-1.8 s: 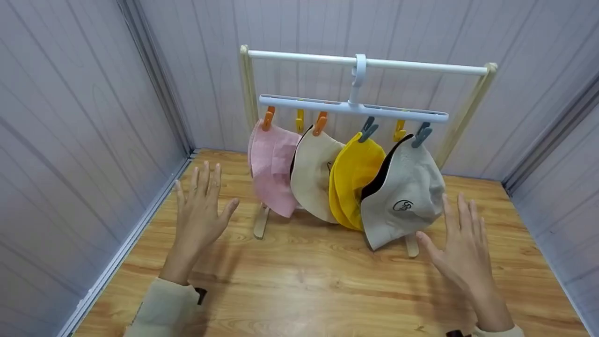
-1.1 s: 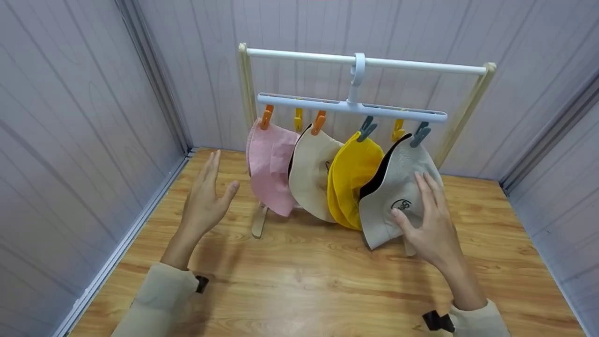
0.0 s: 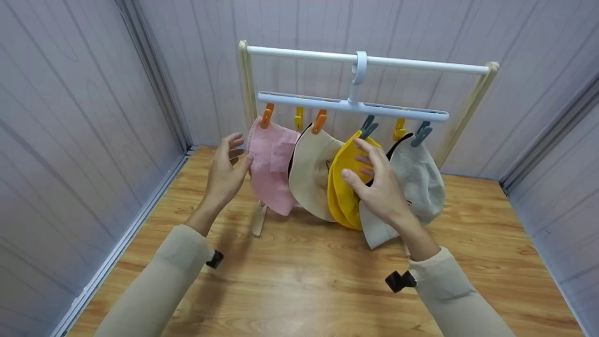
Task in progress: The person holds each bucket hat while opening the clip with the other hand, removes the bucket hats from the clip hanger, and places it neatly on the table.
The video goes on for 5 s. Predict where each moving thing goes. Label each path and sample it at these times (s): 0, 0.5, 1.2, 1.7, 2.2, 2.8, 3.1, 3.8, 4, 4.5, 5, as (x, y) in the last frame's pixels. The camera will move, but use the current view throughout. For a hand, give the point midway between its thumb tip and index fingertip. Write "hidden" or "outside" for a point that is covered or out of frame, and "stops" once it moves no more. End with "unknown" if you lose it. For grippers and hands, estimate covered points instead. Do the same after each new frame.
pink bucket hat: (271, 167) (272, 167) (272, 167) (272, 168) (270, 170) (270, 171) (269, 172) (267, 174) (266, 175) (262, 176) (260, 175)
right hand: (345, 153) (330, 150) (319, 148) (289, 136) (271, 122) (266, 113) (263, 111) (266, 111) stops

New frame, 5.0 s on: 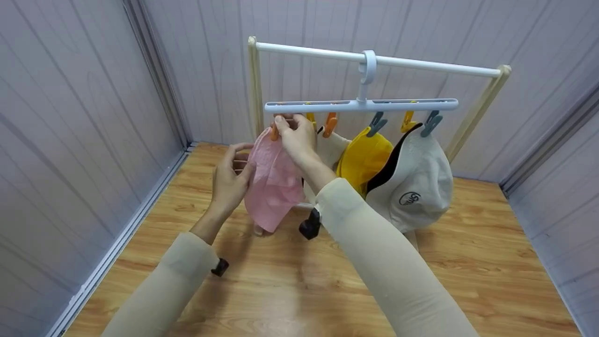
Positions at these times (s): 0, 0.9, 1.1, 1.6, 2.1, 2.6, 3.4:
left hand: (251, 152) (245, 156) (242, 158) (241, 159) (239, 161) (237, 163) (241, 166)

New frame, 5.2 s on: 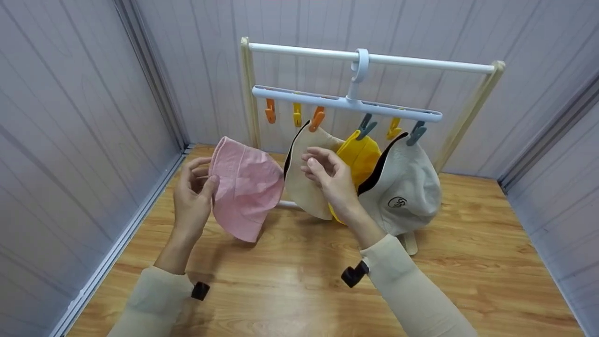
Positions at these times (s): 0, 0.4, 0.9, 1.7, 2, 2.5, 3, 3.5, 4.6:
pink bucket hat: (245, 188) (244, 188) (243, 187) (239, 191) (237, 194) (234, 198) (226, 204) (221, 211) (215, 227)
left hand: (211, 167) (205, 167) (203, 170) (196, 175) (192, 176) (184, 183) (171, 194) (169, 202) (166, 219)
right hand: (305, 154) (313, 174) (295, 207) (268, 225) (268, 227) (272, 227) (269, 226) (266, 226) (256, 230)

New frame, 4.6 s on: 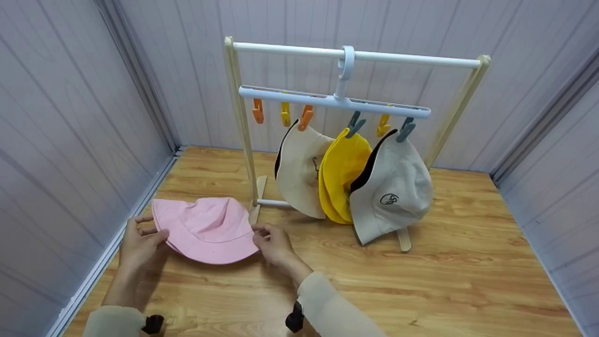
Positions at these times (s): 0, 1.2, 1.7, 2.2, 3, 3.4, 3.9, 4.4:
pink bucket hat: (206, 229) (192, 236) (192, 236) (191, 236) (180, 232) stops
left hand: (158, 223) (142, 240) (141, 241) (139, 242) (156, 217) (180, 196) (214, 179) (234, 175)
right hand: (249, 231) (236, 242) (237, 243) (246, 245) (285, 217) (313, 192) (332, 174) (335, 168)

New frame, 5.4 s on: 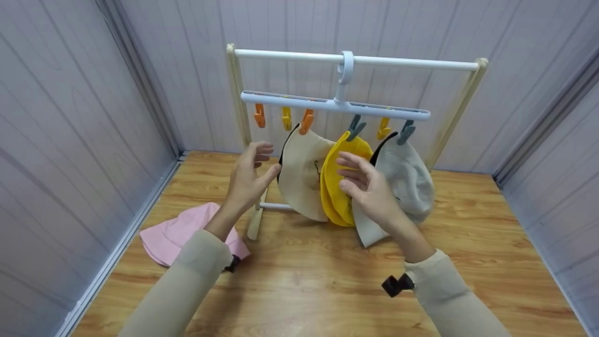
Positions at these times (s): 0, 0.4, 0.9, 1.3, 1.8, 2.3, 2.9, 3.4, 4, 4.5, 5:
right hand: (337, 165) (337, 167) (339, 166) (330, 152) (317, 121) (309, 113) (304, 114) stops

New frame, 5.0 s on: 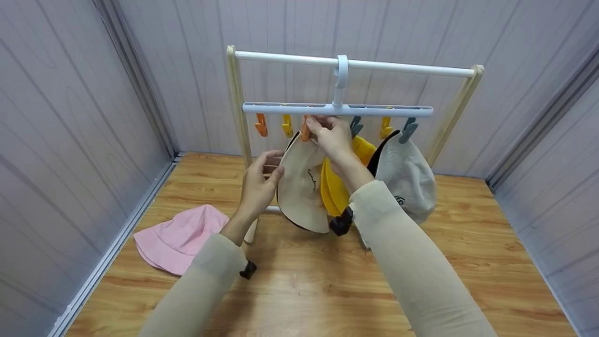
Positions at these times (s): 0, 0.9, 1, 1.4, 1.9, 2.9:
beige bucket hat with script lettering: (301, 183) (296, 188) (296, 188) (293, 190) (291, 191) (287, 191)
left hand: (281, 159) (272, 164) (270, 165) (267, 166) (263, 167) (258, 168)

